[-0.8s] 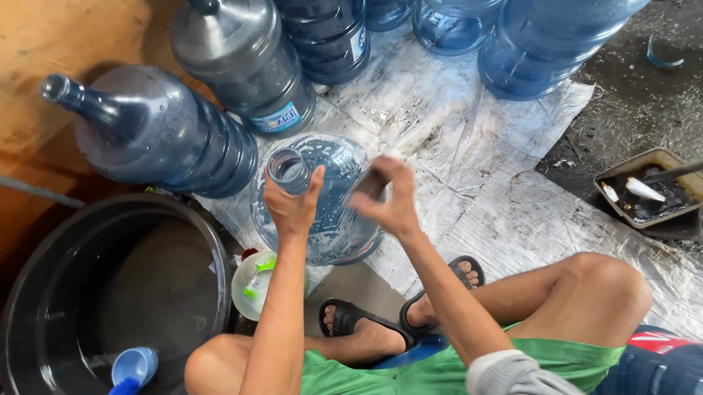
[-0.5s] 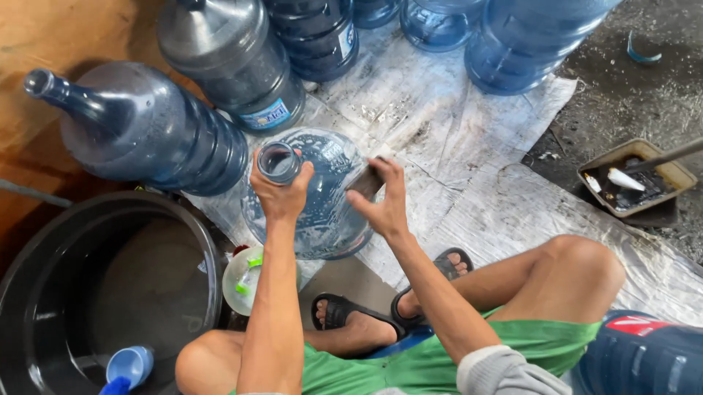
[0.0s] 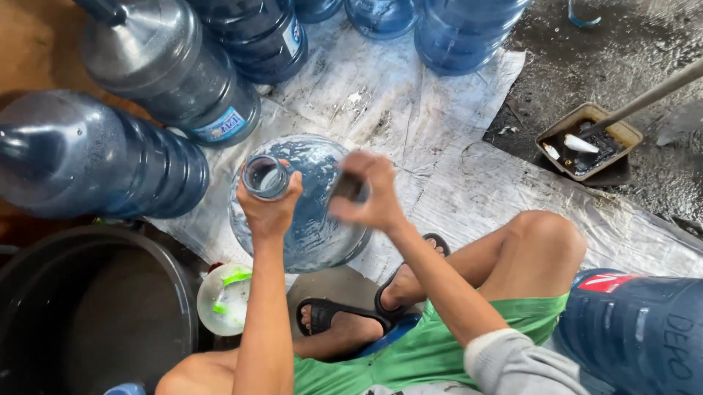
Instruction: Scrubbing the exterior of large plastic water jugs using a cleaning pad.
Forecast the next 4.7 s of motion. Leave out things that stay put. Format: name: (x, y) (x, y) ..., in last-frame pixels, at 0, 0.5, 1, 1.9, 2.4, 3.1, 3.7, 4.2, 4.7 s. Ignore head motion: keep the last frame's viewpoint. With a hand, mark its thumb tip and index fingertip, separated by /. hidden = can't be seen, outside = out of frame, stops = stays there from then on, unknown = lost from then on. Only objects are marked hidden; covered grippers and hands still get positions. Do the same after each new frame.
soapy clear blue water jug: (300, 203) (304, 197) (305, 203) (302, 202) (287, 208) (252, 240) (283, 214) (287, 211) (302, 210)
dark brown scrubbing pad: (349, 187) (367, 205) (339, 189) (355, 179) (325, 211) (282, 251) (220, 183) (251, 207) (285, 252)
left hand: (297, 172)/(278, 163) (297, 173)/(277, 162) (297, 175)/(272, 163) (294, 174)/(269, 163) (302, 179)/(237, 168) (307, 264)/(272, 236) (234, 188)/(212, 172) (267, 217)/(235, 192) (301, 260)/(265, 229)
right hand: (331, 209)/(341, 164) (350, 221)/(369, 174) (326, 192)/(343, 151) (340, 200)/(343, 153) (315, 243)/(315, 185) (305, 294)/(278, 228) (259, 185)/(258, 162) (260, 190)/(259, 167) (313, 166)/(317, 145)

